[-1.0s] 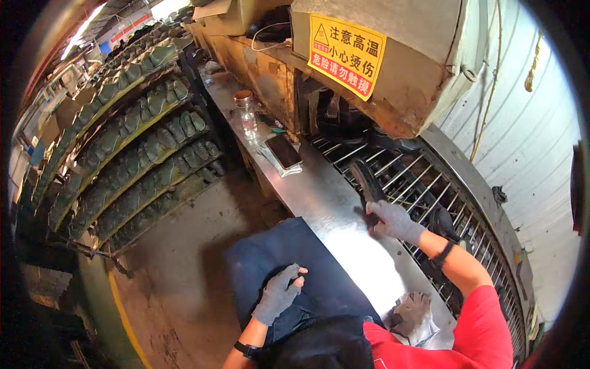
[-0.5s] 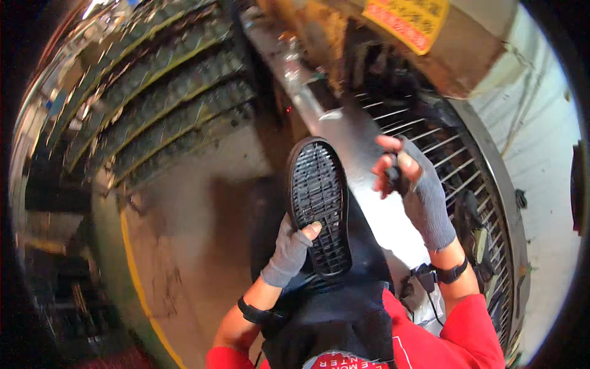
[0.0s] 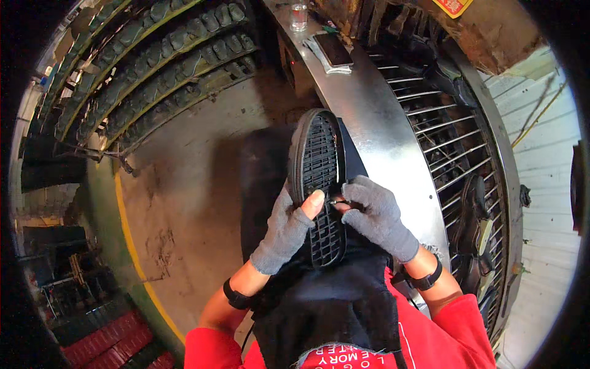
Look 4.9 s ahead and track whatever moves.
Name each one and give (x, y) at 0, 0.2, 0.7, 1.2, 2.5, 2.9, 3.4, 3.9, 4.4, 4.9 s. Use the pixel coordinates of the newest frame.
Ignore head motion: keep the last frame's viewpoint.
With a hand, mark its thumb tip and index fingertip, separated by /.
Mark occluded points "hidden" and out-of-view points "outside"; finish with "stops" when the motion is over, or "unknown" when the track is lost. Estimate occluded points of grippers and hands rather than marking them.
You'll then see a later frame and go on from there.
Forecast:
black rubber shoe sole: (320, 184) (323, 184) (313, 175) (316, 184) (317, 181) (317, 181) (317, 182) (284, 153) (300, 130) (294, 145)
black leather shoe upper on a last: hidden hidden hidden hidden (436, 165) (335, 197) (376, 180) (338, 190) (336, 195) (320, 201)
left hand: (319, 195)/(316, 170) (319, 189)/(318, 173) (303, 168)/(313, 162) (311, 180)/(313, 181) (304, 165)/(291, 144) (260, 135)/(320, 113) (317, 150)/(310, 123) (250, 113)/(290, 94) (271, 107)/(322, 100) (308, 230)/(289, 125)
right hand: (342, 216)/(342, 199) (342, 224)/(342, 205) (451, 149)/(455, 157) (427, 93)/(437, 71) (456, 173)/(445, 168) (401, 197)/(355, 176) (401, 167)/(377, 171) (368, 165)/(328, 178) (369, 176)/(329, 191) (358, 197)/(320, 197)

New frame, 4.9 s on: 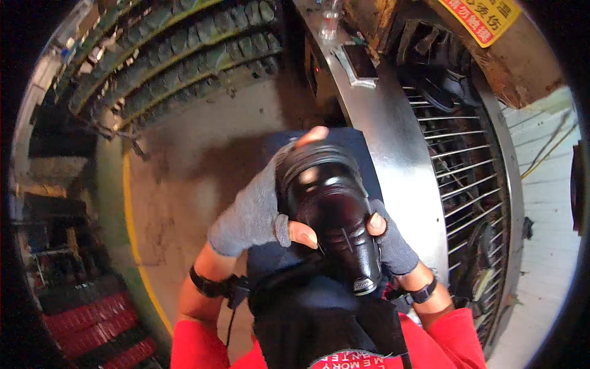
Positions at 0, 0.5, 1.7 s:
black rubber shoe sole: (315, 155) (296, 189) (305, 137)
black leather shoe upper on a last: (334, 214) (297, 241) (351, 174)
left hand: (320, 243)/(312, 134) (243, 232)/(262, 154) (342, 158)/(294, 108)
right hand: (372, 216)/(332, 209) (334, 231)/(341, 198) (359, 242)/(372, 175)

